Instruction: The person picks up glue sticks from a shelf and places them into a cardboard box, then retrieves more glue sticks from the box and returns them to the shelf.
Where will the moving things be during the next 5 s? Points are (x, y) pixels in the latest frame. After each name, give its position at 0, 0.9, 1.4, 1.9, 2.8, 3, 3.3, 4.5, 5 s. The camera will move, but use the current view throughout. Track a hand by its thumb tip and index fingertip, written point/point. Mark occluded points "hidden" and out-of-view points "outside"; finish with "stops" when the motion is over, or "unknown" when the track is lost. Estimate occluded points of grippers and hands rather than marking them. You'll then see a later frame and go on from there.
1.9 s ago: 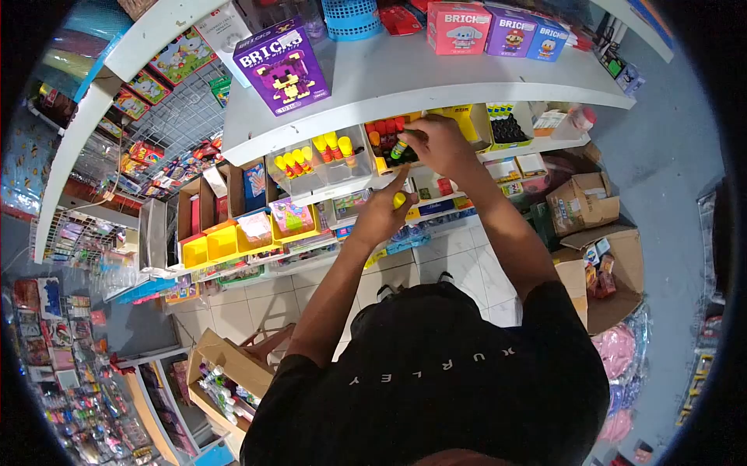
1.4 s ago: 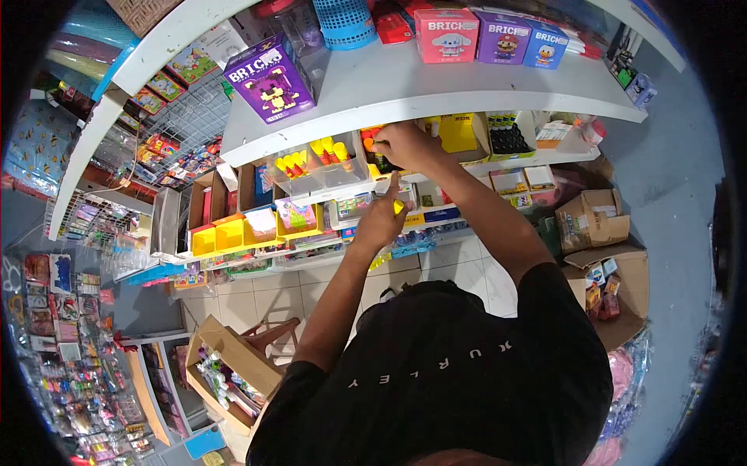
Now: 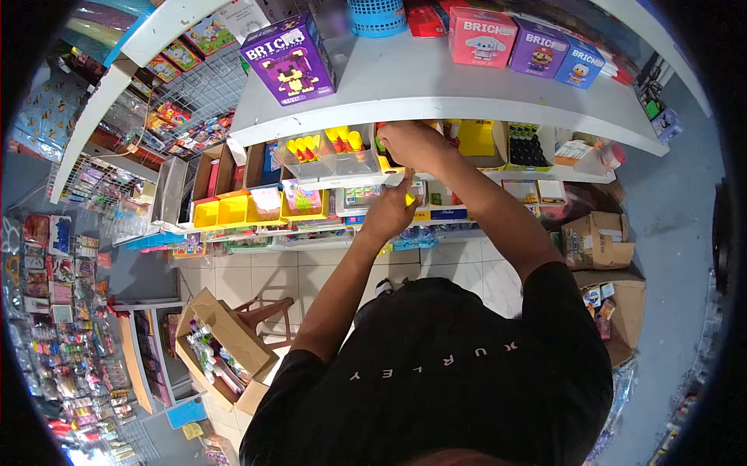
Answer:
red glue stick with yellow cap: (410, 199) (408, 199) (403, 198) (427, 193) (286, 162) (286, 157) (287, 164) (284, 163) hidden
left hand: (420, 202)/(409, 166) (419, 201)/(407, 170) (424, 219)/(412, 165) (426, 203)/(434, 190) (315, 184)/(277, 161) (314, 181)/(286, 154) (309, 182)/(295, 156) (309, 181)/(300, 165) (304, 186)/(290, 165)
right hand: (391, 141)/(393, 142) (397, 147)/(394, 148) (397, 149)/(396, 145) (429, 180)/(431, 178) (291, 168)/(291, 156) (290, 159)/(291, 150) (288, 151)/(284, 144) (286, 151)/(288, 148) (275, 178)/(278, 175)

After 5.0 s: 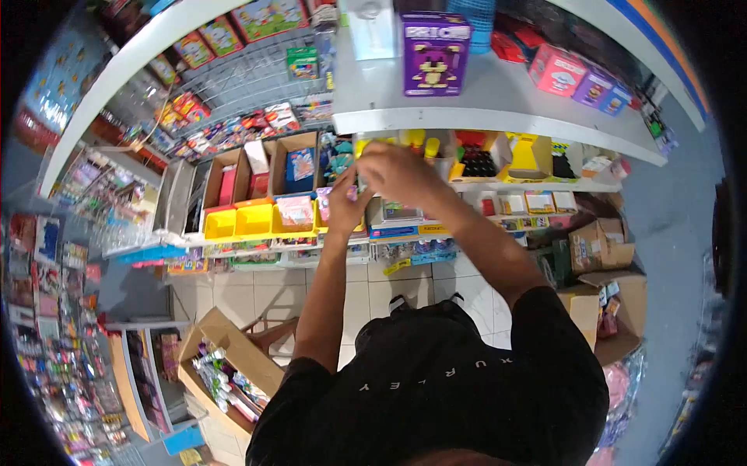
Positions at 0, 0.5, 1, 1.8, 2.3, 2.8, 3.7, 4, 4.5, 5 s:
left hand: (373, 190)/(358, 167) (418, 289)/(419, 274) (544, 299)/(544, 289) (579, 308)/(579, 302) (589, 296)/(588, 292) (606, 304)/(608, 296) (598, 322)/(604, 312) stops
right hand: (367, 175)/(367, 172) (461, 307)/(460, 304) (542, 330)/(540, 328) (578, 326)/(576, 326) (592, 311)/(590, 311) (625, 326)/(624, 323) (563, 332)/(563, 337) (567, 339)/(566, 342) (563, 336)/(565, 340) (570, 334)/(568, 337)

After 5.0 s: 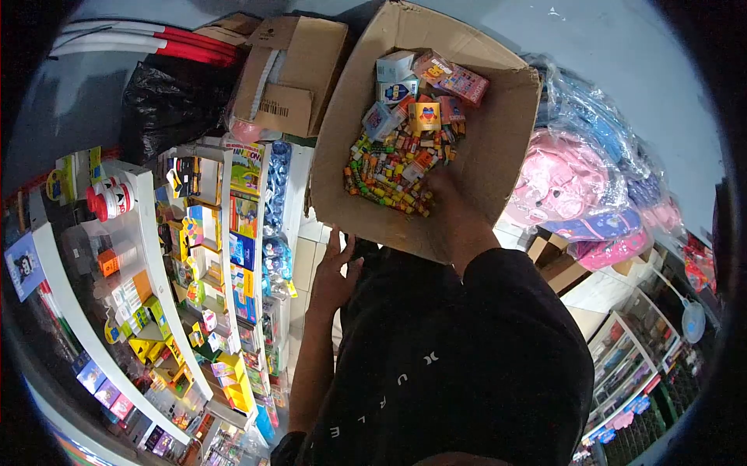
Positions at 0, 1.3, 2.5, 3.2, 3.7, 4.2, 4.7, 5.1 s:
left hand: (361, 261)/(355, 233) (362, 259)/(356, 231) (360, 256)/(355, 230) (360, 255)/(354, 231) (361, 257)/(355, 234) (362, 255)/(358, 232) (359, 264)/(353, 240) (356, 281)/(350, 261)
right hand: (423, 180)/(429, 178) (417, 194)/(424, 192) (432, 166)/(436, 164) (432, 161)/(437, 143) (430, 162)/(432, 138) (422, 161)/(421, 147) (427, 162)/(434, 147) (427, 160)/(433, 142)

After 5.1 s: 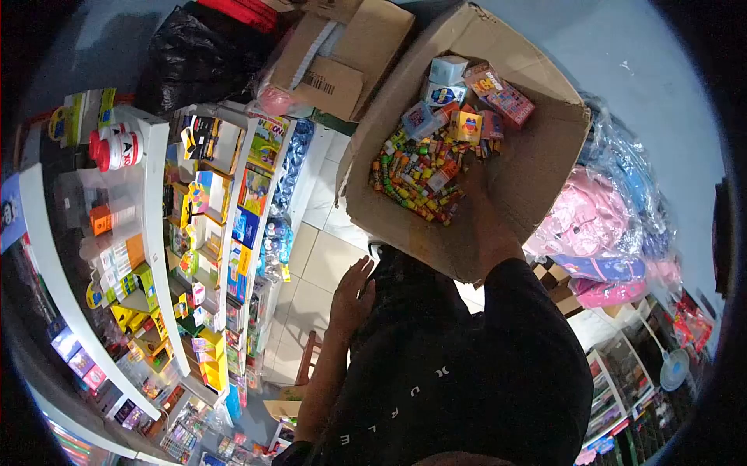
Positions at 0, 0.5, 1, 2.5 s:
bunch of colorful glue sticks: hidden hidden (342, 284) (290, 397)
red glue stick with yellow cap: hidden hidden (377, 306) (283, 417)
left hand: (374, 283)/(372, 262) (363, 300)/(358, 279) (310, 294)/(328, 275) (276, 395)/(278, 393)
right hand: (457, 170)/(466, 154) (456, 178)/(459, 174) (339, 296)/(333, 280) (264, 414)/(260, 411)

